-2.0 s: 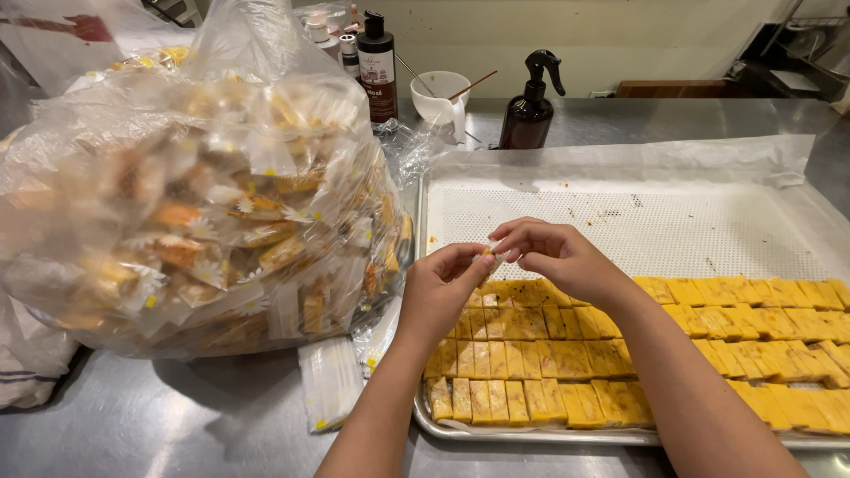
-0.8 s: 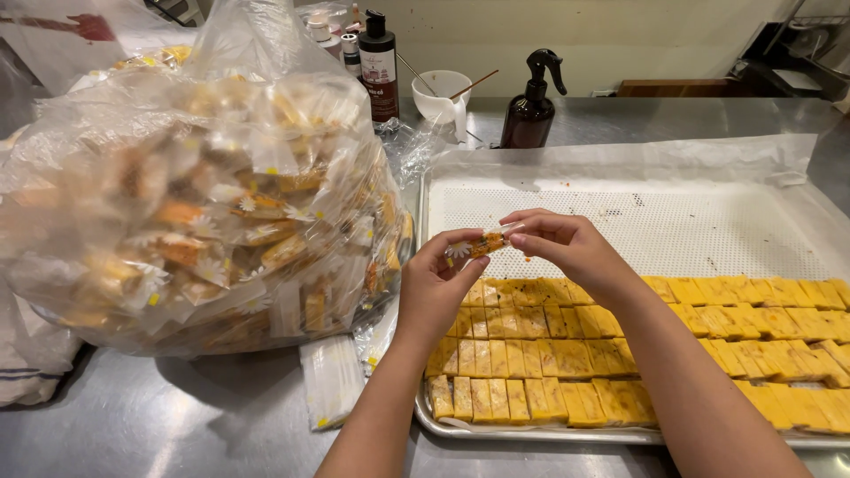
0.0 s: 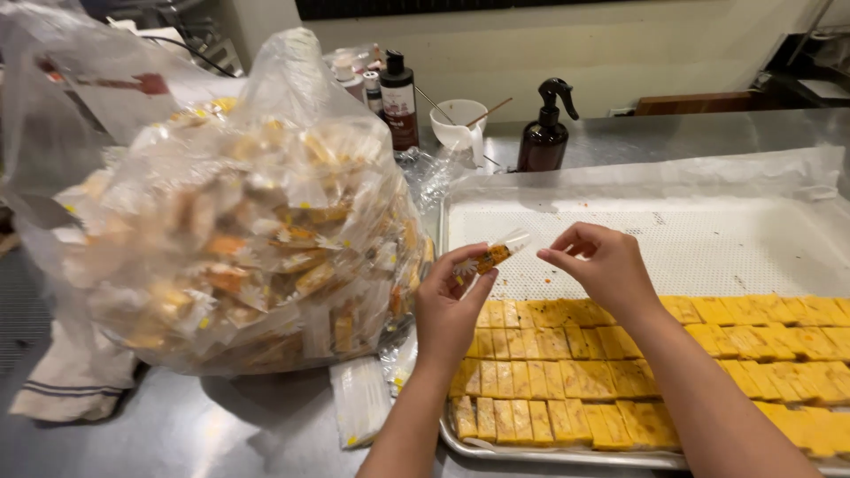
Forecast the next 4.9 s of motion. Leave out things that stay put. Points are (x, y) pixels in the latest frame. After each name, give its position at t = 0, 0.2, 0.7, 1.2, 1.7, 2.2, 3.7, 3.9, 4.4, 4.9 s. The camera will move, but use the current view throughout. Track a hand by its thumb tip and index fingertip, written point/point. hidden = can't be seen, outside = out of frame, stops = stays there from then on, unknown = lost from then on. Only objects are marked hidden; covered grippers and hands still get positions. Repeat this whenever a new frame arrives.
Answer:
yellow candy in a daisy-print wrapper: (491, 258) (476, 248) outside hidden hidden hidden hidden hidden hidden hidden
small clear daisy-print wrapper: hidden hidden hidden hidden hidden (504, 229) (513, 280) (515, 279) (507, 271) (506, 278)
left hand: (494, 273)/(483, 247) (479, 265)/(470, 241) (86, 13)/outside (323, 372)/(319, 359) (329, 404)/(333, 385) (510, 255)/(484, 206) (509, 262)/(517, 261) (510, 263)/(518, 261) (508, 258)/(511, 251) (516, 261)/(499, 242)
right hand: (542, 259)/(552, 253) (545, 259)/(544, 262) (538, 259)/(536, 270) (535, 260)/(531, 260) (535, 265)/(530, 259) (548, 233)/(527, 238) (532, 262)/(522, 241) (530, 262)/(519, 246) (550, 273)/(522, 257) (536, 288)/(508, 271)

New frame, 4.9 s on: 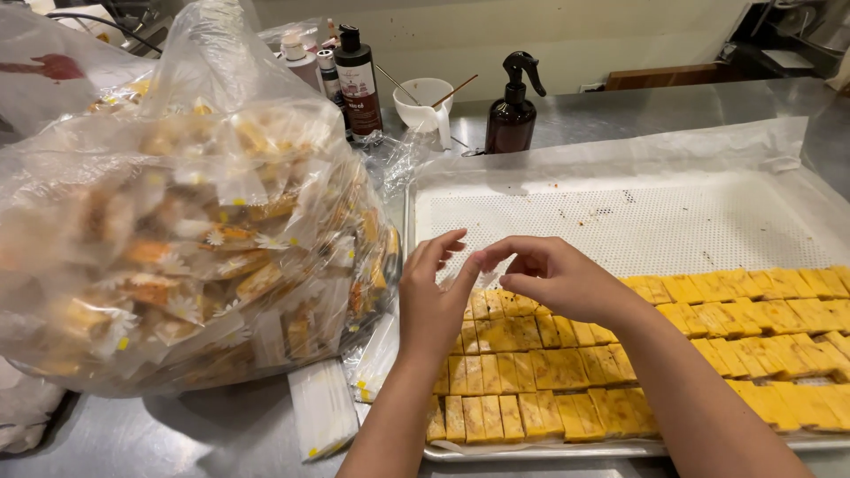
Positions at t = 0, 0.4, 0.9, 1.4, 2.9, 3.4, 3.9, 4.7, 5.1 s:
small clear daisy-print wrapper: (473, 272) (465, 266) (456, 260) (396, 298) (382, 299) stops
left hand: (482, 254)/(465, 234) (487, 262)/(473, 261) (466, 247)/(455, 253) (393, 293)/(392, 293) (392, 284)/(386, 295) stops
right hand: (505, 281)/(475, 264) (516, 275)/(484, 253) (508, 263)/(477, 239) (494, 262)/(473, 254) (443, 310)/(427, 294) (442, 309)/(427, 294) (443, 304)/(427, 289) (436, 317)/(422, 299) (442, 320)/(412, 310)

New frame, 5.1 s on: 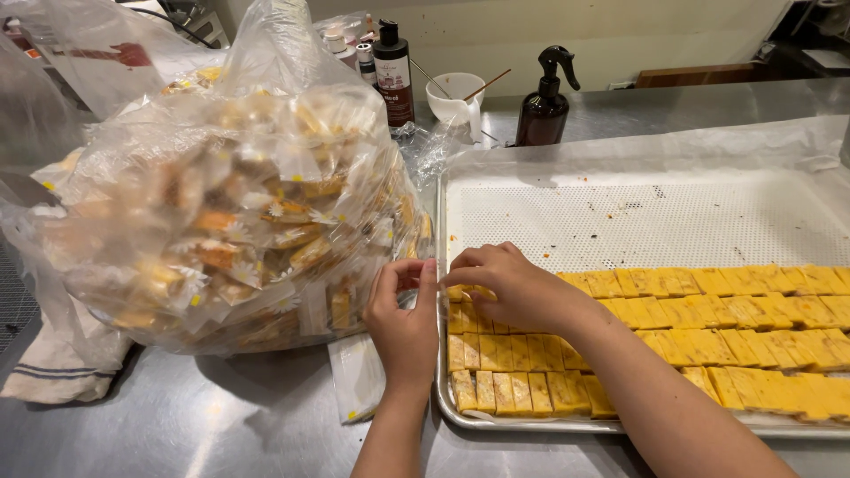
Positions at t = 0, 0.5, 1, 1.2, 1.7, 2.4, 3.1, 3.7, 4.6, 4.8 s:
small clear daisy-print wrapper: (424, 272) (432, 268) (456, 262) (470, 270) (475, 274) (467, 285) (457, 277) (452, 250) stops
yellow rectangular candy piece: (456, 291) (473, 233) (531, 181) (519, 192) (495, 230) (480, 253) (482, 242) (481, 225) (472, 237) (470, 239)
left hand: (430, 261)/(426, 270) (435, 259)/(430, 268) (458, 266)/(449, 271) (471, 274)/(463, 277) (474, 274)/(464, 279) (464, 272)/(460, 272) (426, 256)/(455, 256) (437, 265)/(439, 250) (454, 273)/(446, 248) (457, 273)/(448, 248)
right hand: (474, 299)/(445, 289) (483, 247)/(480, 228) (554, 174)/(529, 195) (548, 184)/(523, 193) (510, 215)/(494, 213) (482, 246)/(472, 236) (493, 248)/(483, 220) (500, 217)/(496, 214) (506, 205)/(489, 222) (508, 204)/(488, 225)

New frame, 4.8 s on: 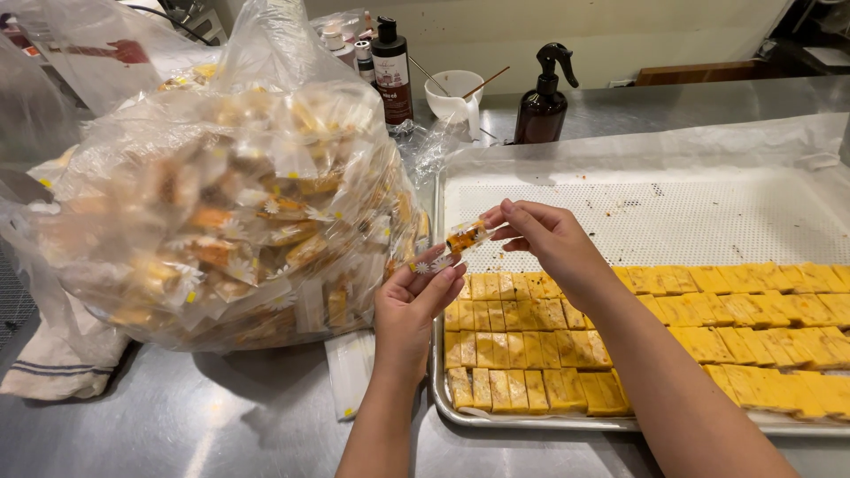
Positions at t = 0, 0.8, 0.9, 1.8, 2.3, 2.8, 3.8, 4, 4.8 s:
yellow rectangular candy piece: (466, 238) (461, 243) (461, 243) (460, 245) (457, 246) (455, 248) stops
right hand: (503, 202)/(484, 223) (502, 204)/(480, 225) (501, 204)/(479, 225) (500, 206)/(477, 224) (498, 207)/(476, 226) (498, 206)/(476, 230) (496, 209)/(472, 229) (511, 198)/(493, 211) (510, 215)/(507, 185)

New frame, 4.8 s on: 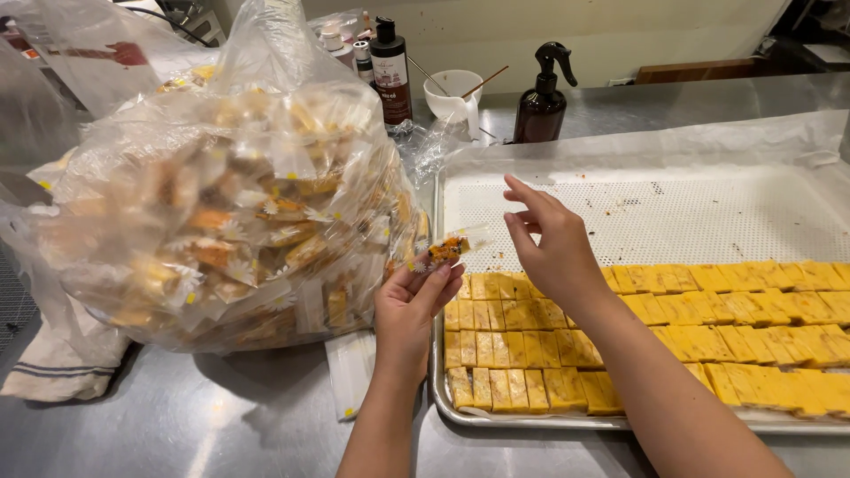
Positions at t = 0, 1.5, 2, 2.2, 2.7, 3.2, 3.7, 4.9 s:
small clear daisy-print wrapper: (452, 250) (468, 263) (460, 265) (460, 265) (456, 260) (462, 264) (459, 260) (443, 257)
yellow rectangular candy piece: (448, 250) (473, 261) (464, 263) (465, 263) (456, 260) (462, 264) (459, 262) (441, 260)
left hand: (445, 271)/(439, 250) (469, 282)/(466, 258) (456, 274)/(460, 260) (458, 274)/(465, 263) (451, 273)/(451, 265) (460, 276)/(462, 276) (458, 278)/(459, 272) (440, 273)/(442, 274)
right hand: (509, 216)/(505, 187) (493, 218)/(501, 256) (486, 224)/(495, 264) (481, 229)/(494, 269) (489, 221)/(497, 260) (485, 225)/(505, 261) (485, 223)/(497, 258) (492, 237)/(502, 246)

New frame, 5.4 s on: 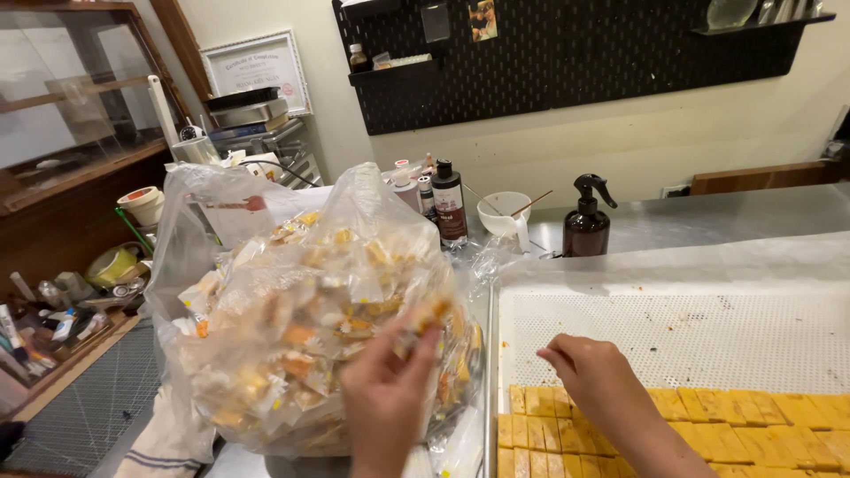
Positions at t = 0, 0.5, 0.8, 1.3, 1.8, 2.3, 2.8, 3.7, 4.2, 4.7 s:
small translucent white wrapper: hidden hidden hidden hidden (435, 423) (533, 368) (522, 392) (512, 372) stops
left hand: (437, 341)/(430, 314) (242, 229)/(233, 187) (385, 461)/(374, 428) unknown
right hand: (541, 355)/(556, 371) (538, 356)/(535, 348) (533, 364)/(529, 358) (523, 376)/(520, 373) (521, 358)/(515, 359) (552, 338)/(536, 332) (526, 358)/(515, 355) (523, 364)/(511, 355) (523, 357)/(515, 362) (520, 360)/(519, 376)

